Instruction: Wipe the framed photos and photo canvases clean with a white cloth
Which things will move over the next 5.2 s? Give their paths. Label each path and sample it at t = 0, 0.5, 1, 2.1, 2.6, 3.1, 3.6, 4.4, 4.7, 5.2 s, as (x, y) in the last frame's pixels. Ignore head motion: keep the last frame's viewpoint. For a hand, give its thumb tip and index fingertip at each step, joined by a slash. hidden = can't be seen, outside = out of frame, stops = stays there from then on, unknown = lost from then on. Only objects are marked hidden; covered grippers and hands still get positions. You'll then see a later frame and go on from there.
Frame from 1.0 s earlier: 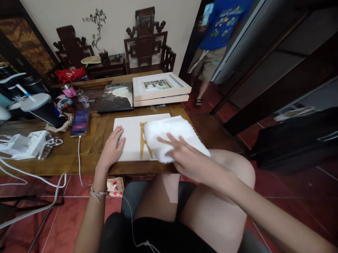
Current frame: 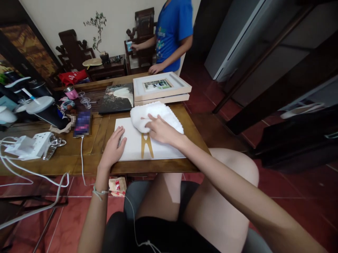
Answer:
white fluffy cloth: (156, 119) (156, 156) (148, 122) (150, 151) (131, 135) (148, 127) (151, 116) (169, 121) (176, 137) (172, 121)
left hand: (126, 138)/(127, 130) (124, 138)/(127, 130) (122, 136)/(126, 129) (114, 131)/(119, 123) (97, 131)/(108, 120) (124, 137)/(126, 130) (125, 140)/(128, 132) stops
right hand: (153, 132)/(143, 131) (155, 183)/(148, 183) (140, 137)/(135, 134) (144, 174)/(137, 174) (124, 155)/(122, 154) (146, 139)/(141, 142) (145, 120)/(142, 123) (168, 137)/(161, 138) (169, 152)/(166, 154) (170, 136)/(166, 138)

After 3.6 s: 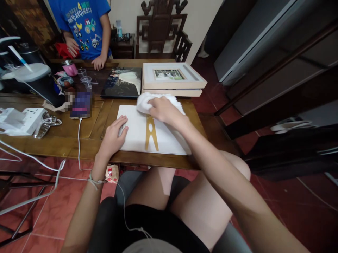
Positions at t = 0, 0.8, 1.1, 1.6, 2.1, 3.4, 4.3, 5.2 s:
white fluffy cloth: (160, 106) (178, 115) (183, 131) (181, 115) (196, 154) (178, 114) (162, 111) (146, 118)
left hand: (127, 128)/(131, 120) (128, 128)/(131, 120) (128, 128)/(132, 120) (129, 128)/(132, 120) (129, 128)/(132, 120) (128, 128)/(130, 120) (127, 127)/(131, 120) (113, 117)/(117, 108)
right hand: (152, 109)/(148, 113) (173, 131)/(166, 131) (172, 146)/(169, 148) (176, 130)/(171, 132) (200, 180)/(189, 185) (168, 122)/(164, 125) (152, 122)/(148, 123) (132, 135)/(129, 131)

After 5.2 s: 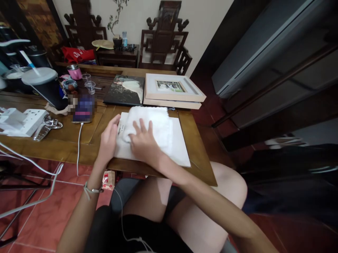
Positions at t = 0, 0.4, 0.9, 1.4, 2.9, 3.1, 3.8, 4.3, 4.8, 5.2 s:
white fluffy cloth: (148, 127) (153, 148) (135, 113) (182, 131) (178, 120) (179, 121) (178, 122) (189, 161) (177, 125) (164, 155)
left hand: (116, 125)/(121, 116) (121, 128)/(127, 122) (127, 134)/(130, 131) stops
right hand: (133, 143)/(130, 139) (148, 173)/(143, 174) (127, 118)/(123, 121) (174, 142)/(171, 146) (171, 129)/(170, 133) (170, 132)/(167, 134) (173, 135)/(172, 139) (187, 186)/(179, 188) (168, 129)/(167, 134) (159, 181)/(151, 181)

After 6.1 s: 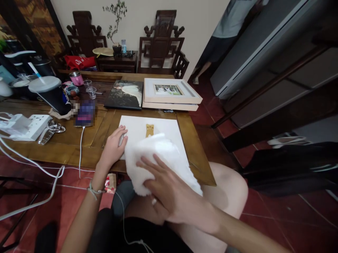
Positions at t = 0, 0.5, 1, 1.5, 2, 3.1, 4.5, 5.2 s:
white fluffy cloth: (160, 163) (155, 122) (155, 149) (138, 143) (150, 119) (182, 148) (178, 133) (175, 121)
left hand: (127, 137)/(129, 132) (126, 136)/(129, 132) (125, 135)/(129, 131) (105, 126)/(114, 120) (127, 136)/(129, 129) stops
right hand: (151, 191)/(146, 190) (141, 133)/(138, 131) (150, 171)/(146, 172) (125, 166)/(122, 161) (139, 124)/(136, 127) (184, 164)/(184, 172) (166, 147)/(164, 149) (165, 126)/(165, 131)

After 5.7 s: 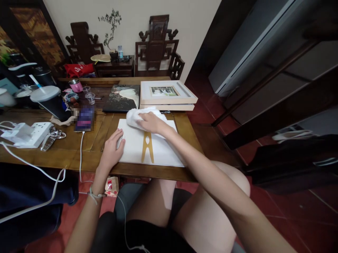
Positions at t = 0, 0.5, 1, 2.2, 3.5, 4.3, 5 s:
white fluffy cloth: (146, 119) (182, 154) (172, 126) (183, 164) (171, 129) (155, 126) (150, 136)
right hand: (139, 120)/(139, 125) (183, 175)/(180, 183) (169, 140)/(161, 139) (182, 189)/(175, 192) (162, 141)/(155, 139) (149, 139)/(141, 137) (146, 151)/(140, 150)

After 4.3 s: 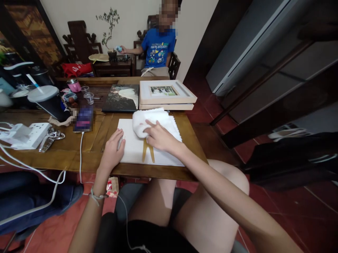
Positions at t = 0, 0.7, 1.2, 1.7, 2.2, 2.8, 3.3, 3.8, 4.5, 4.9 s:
white fluffy cloth: (155, 126) (151, 136) (139, 152) (137, 120) (170, 118) (176, 134) (179, 144) (173, 122) (177, 140) (174, 123)
left hand: (125, 139)/(127, 132) (124, 139)/(127, 132) (102, 134)/(113, 123) (125, 139)/(128, 135) stops
right hand: (150, 139)/(142, 137) (147, 151)/(140, 151) (132, 181)/(129, 178) (127, 129)/(124, 131) (163, 128)/(158, 131) (175, 151)/(167, 154) (176, 165)/(171, 169) (173, 135)/(167, 138) (185, 154)/(176, 158) (167, 139)/(162, 140)

